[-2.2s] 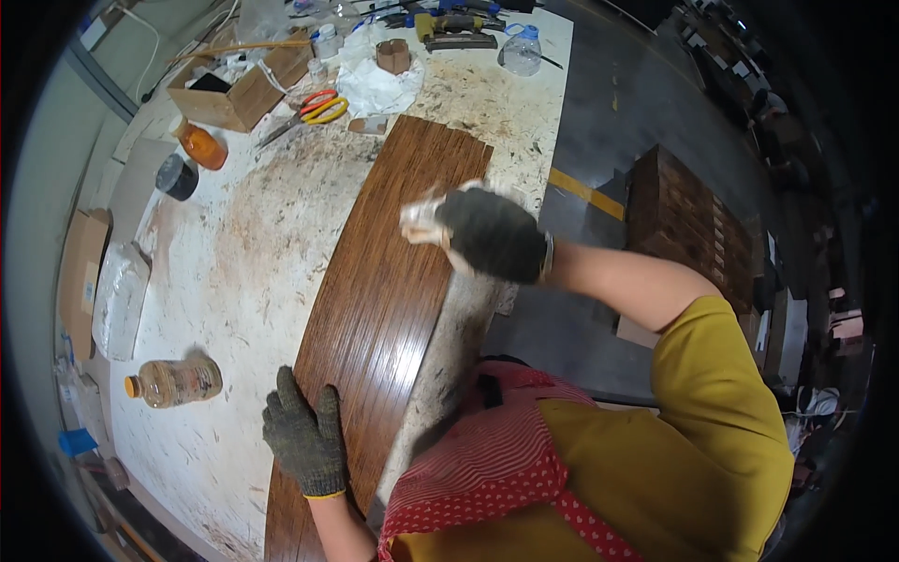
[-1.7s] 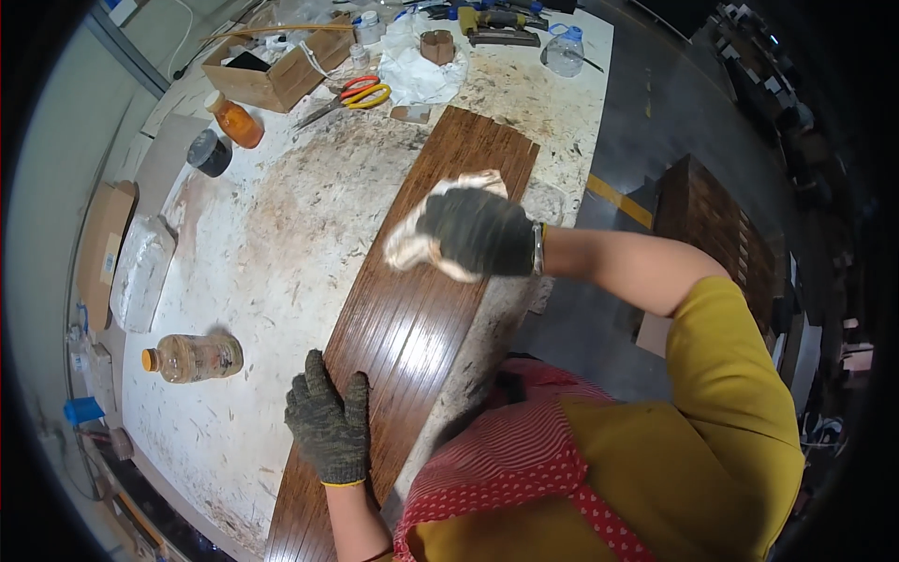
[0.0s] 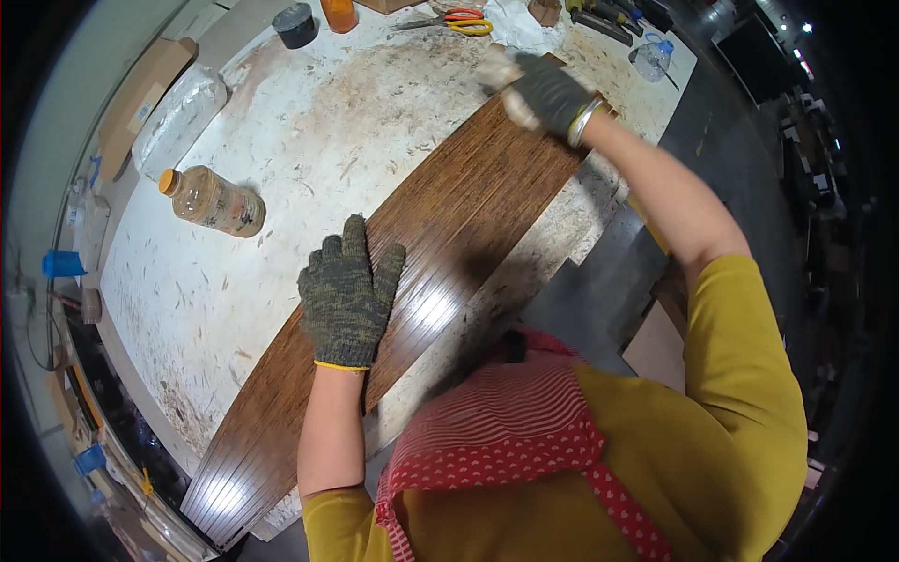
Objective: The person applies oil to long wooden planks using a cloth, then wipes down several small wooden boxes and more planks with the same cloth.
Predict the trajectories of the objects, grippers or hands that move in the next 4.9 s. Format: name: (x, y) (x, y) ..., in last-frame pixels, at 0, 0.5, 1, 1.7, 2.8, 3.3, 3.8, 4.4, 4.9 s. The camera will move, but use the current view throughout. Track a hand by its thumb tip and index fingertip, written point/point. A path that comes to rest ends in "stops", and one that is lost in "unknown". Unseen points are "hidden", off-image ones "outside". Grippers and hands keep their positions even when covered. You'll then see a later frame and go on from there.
stained white cloth: (508, 87) (563, 82) (480, 154) (457, 185) (423, 309) (448, 293) (418, 336) (471, 186) (515, 141)
bundle of long wooden planks: (407, 274) (400, 269) (386, 284) (374, 311) (360, 334) (374, 304) (365, 310) (380, 300) (375, 303)
left hand: (399, 251)/(356, 224) (372, 265)/(330, 242) (292, 317)/(271, 318) (306, 329)/(281, 327) (313, 325)/(285, 318) (300, 322)/(276, 319) (309, 320)/(285, 318) (312, 328)/(285, 322) (310, 330)/(284, 325)
right hand: (500, 85)/(480, 88) (549, 65)/(550, 61) (467, 150)/(454, 171) (469, 160)/(469, 165) (427, 321)/(423, 308) (511, 247)/(466, 239) (418, 337)/(426, 314) (503, 129)/(473, 144) (500, 131)/(490, 128)

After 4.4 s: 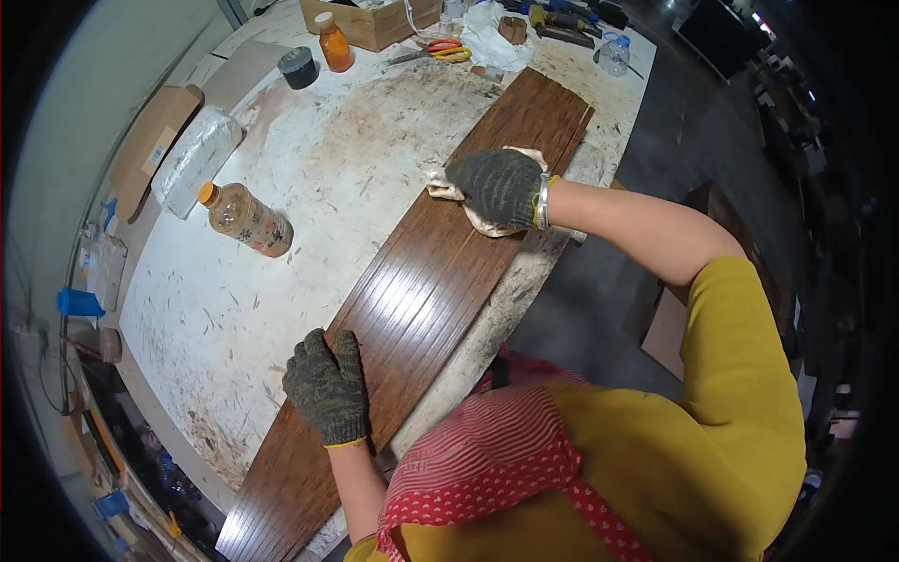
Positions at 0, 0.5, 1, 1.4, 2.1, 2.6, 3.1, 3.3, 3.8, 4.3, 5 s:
stained white cloth: (464, 194) (493, 146) (412, 253) (304, 417) (423, 224) (385, 233) (362, 352) (267, 509) (270, 482) (262, 526) (254, 561)
bundle of long wooden planks: (402, 306) (398, 309) (365, 373) (374, 354) (366, 369) (357, 389) (321, 453) (327, 445) (304, 485) (284, 514) (278, 516)
left hand: (342, 341)/(315, 342) (341, 344)/(314, 345) (287, 416)/(280, 404) (268, 443)/(264, 434) (264, 447)/(256, 432) (261, 448)/(260, 439) (236, 501)/(231, 489) (239, 500)/(233, 487) (225, 531)/(219, 523) (221, 540)/(222, 531) (219, 539)/(216, 522)
right hand: (480, 139)/(458, 156) (479, 140)/(470, 140) (406, 249)/(385, 235) (329, 398)/(317, 388) (390, 245)/(391, 226) (362, 255)/(357, 239) (349, 359)/(349, 338) (285, 508)/(278, 501) (274, 488)/(268, 482) (274, 531)/(261, 530) (266, 561)/(258, 561)

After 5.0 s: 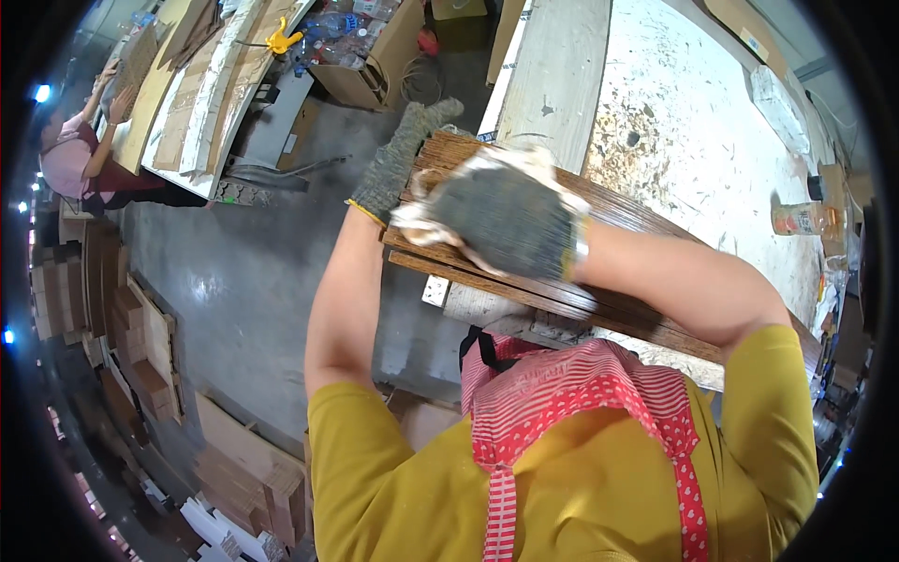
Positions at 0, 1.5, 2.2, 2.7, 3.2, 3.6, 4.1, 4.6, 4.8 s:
stained white cloth: (442, 208) (482, 181) (525, 205) (472, 183) (659, 276) (759, 269) (436, 160) (424, 134) (405, 137)
bundle of long wooden planks: (604, 260) (614, 268) (605, 265) (603, 266) (602, 251) (654, 283) (653, 273) stops
left hand: (436, 123)/(459, 115) (453, 148)/(460, 143) (440, 127)/(454, 121) (435, 131)/(447, 121) (415, 125)/(420, 122) (580, 149)/(568, 115) (639, 203)/(631, 174) (651, 215)/(633, 186) (634, 224)/(636, 176)
right hand: (470, 238)/(445, 216) (487, 190)/(476, 175) (523, 200)/(504, 190) (483, 198)/(477, 184) (669, 280)/(667, 260) (769, 258)/(763, 231) (454, 172)/(442, 151) (429, 137)/(421, 125) (400, 146)/(393, 137)

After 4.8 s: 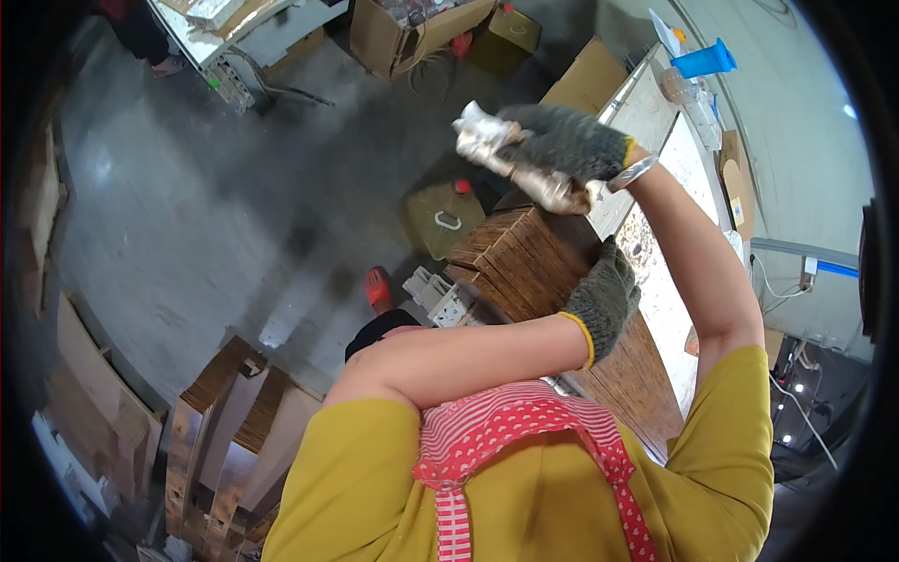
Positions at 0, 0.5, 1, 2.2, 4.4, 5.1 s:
stained white cloth: (514, 159) (482, 189) (453, 165) (631, 270) (700, 375) (673, 391)
bundle of long wooden planks: (612, 358) (622, 371) (629, 377) (586, 341) (565, 350) (565, 350)
left hand: (620, 317)/(634, 281) (624, 321)/(640, 288) (618, 321)/(637, 288) (512, 309)/(482, 239) (701, 362)/(706, 348) (695, 342)/(712, 308)
right hand: (511, 167)/(492, 146) (493, 244)/(479, 234) (468, 202)/(450, 191) (631, 280)/(637, 268) (709, 394)/(712, 366) (667, 405)/(670, 388)

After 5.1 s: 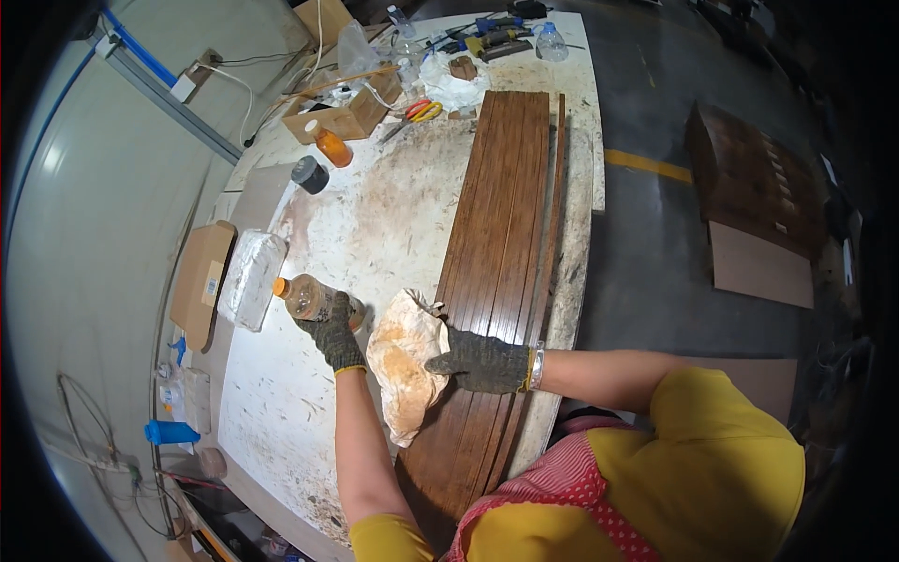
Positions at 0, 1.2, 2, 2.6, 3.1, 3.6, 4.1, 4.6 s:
stained white cloth: (406, 362) (389, 418) (388, 420) (391, 434) outside outside stops
bundle of long wooden planks: (487, 312) (487, 312) (487, 312) (487, 312) (459, 380) (457, 296) (443, 281) (435, 273)
plastic oil bottle with orange cap: (315, 301) (315, 461) (283, 379) (285, 408) stops
left hand: (339, 293)/(291, 296) (316, 467)/(302, 431) (301, 374)/(265, 371) (370, 521)/(338, 520) outside/(364, 561) (385, 557)/(366, 554) outside/(370, 560) outside/(369, 554)
right hand: (429, 371)/(410, 350) (397, 407)/(374, 383) (396, 397)/(377, 388) (394, 426)/(379, 413) outside outside outside outside

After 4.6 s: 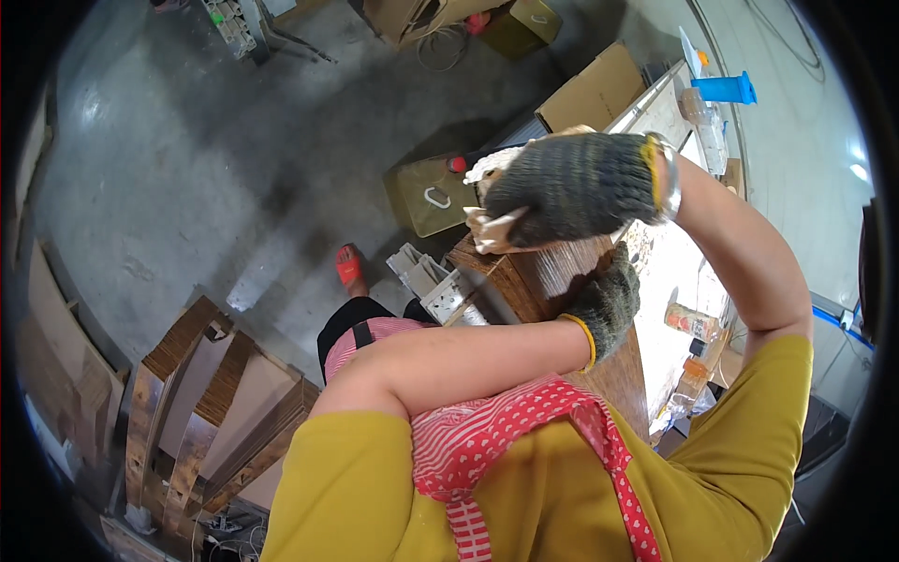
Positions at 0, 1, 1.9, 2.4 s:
stained white cloth: (492, 204) (480, 222) (553, 138) (570, 162)
left hand: (581, 290)/(613, 285) (608, 314)/(621, 289) (604, 335)/(612, 289) (611, 323)/(609, 286)
right hand: (518, 242)/(493, 215) (524, 220)/(500, 213) (557, 185)/(554, 144) (568, 183)/(554, 158)

